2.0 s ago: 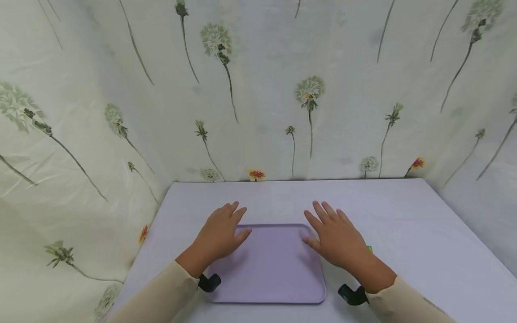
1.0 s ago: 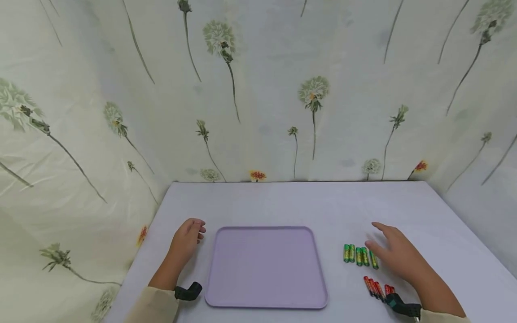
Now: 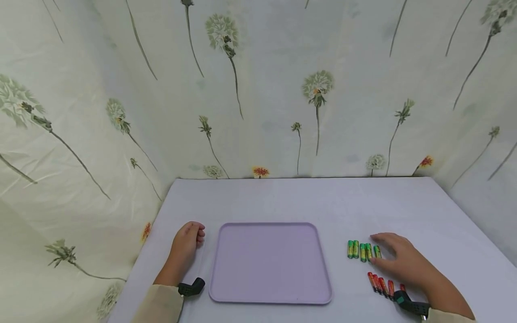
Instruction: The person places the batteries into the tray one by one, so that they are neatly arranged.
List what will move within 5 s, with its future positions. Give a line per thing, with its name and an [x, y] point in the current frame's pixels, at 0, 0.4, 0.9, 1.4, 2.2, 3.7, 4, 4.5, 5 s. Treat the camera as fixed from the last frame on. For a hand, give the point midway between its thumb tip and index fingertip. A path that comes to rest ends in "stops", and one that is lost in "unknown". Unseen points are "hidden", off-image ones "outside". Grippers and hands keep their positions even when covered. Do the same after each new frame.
green and yellow battery: [377, 253] [377, 253] [377, 253] [379, 251] [376, 240] [298, 224] [279, 224] [256, 232] [237, 242]
left hand: [213, 224] [213, 224] [213, 225] [214, 224] [226, 235] [227, 240] stops
right hand: [373, 245] [373, 250] [376, 251] [378, 249] [374, 239] [302, 223] [284, 225] [262, 231] [244, 242]

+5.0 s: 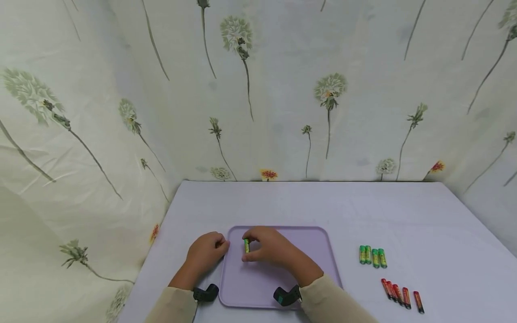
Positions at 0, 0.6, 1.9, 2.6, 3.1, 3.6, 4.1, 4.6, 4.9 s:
green and yellow battery: [246, 246] [234, 255] [228, 257] stops
right hand: [253, 246] [242, 256] [244, 257] [268, 239] [298, 225] [337, 218] [365, 231] [380, 246] [381, 250]

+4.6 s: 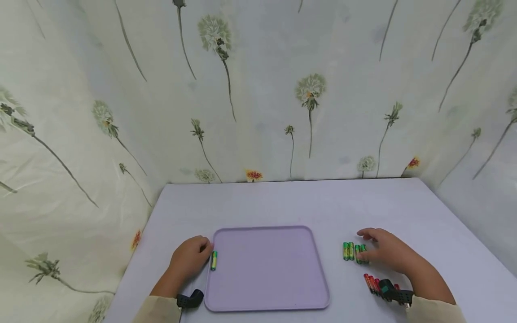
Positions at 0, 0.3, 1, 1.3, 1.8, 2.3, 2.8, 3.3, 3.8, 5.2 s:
green and yellow battery: [364, 253] [364, 253] [364, 253] [364, 253] [366, 253] [368, 249] [356, 240] [335, 237] [315, 234] [272, 243]
right hand: [362, 242] [363, 245] [365, 250] [365, 251] [366, 251] [368, 246] [356, 240] [337, 236] [319, 232] [278, 242]

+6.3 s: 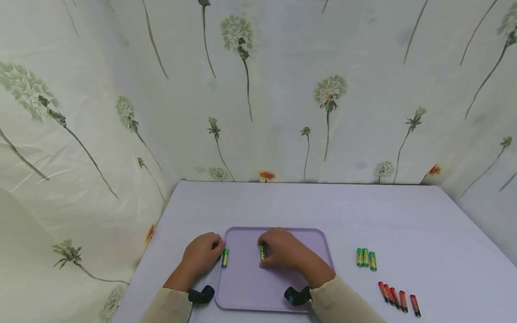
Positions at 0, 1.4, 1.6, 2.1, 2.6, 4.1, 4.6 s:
green and yellow battery: [263, 252] [233, 260] stops
right hand: [270, 253] [240, 262] [240, 260] [238, 258] [237, 257] [304, 231] [341, 230]

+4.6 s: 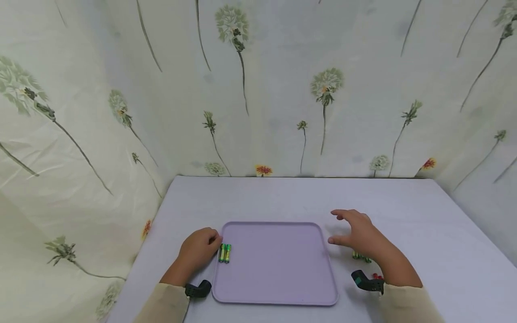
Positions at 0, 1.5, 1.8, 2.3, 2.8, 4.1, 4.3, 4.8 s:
green and yellow battery: [367, 253] [367, 253] [367, 253] [368, 253] [370, 251] [347, 239] [339, 239] [321, 236]
right hand: [337, 223] [366, 247] [366, 250] [366, 249] [368, 249] [346, 237] [340, 236] [324, 235]

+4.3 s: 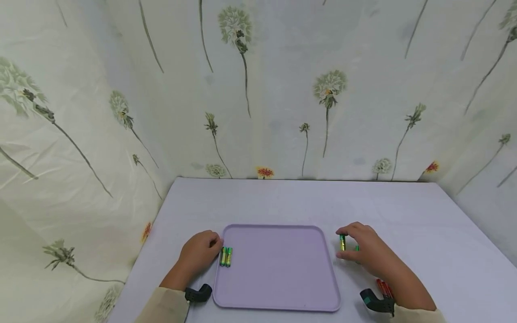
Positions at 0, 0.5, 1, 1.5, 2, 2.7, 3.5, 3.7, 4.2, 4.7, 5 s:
green and yellow battery: [343, 243] [324, 240] [303, 240] [290, 240] [277, 238] [261, 246] [243, 252] [241, 254] [235, 255] stops
right hand: [342, 240] [326, 239] [306, 239] [293, 240] [282, 239] [266, 246] [248, 253] [246, 254] [241, 255] stops

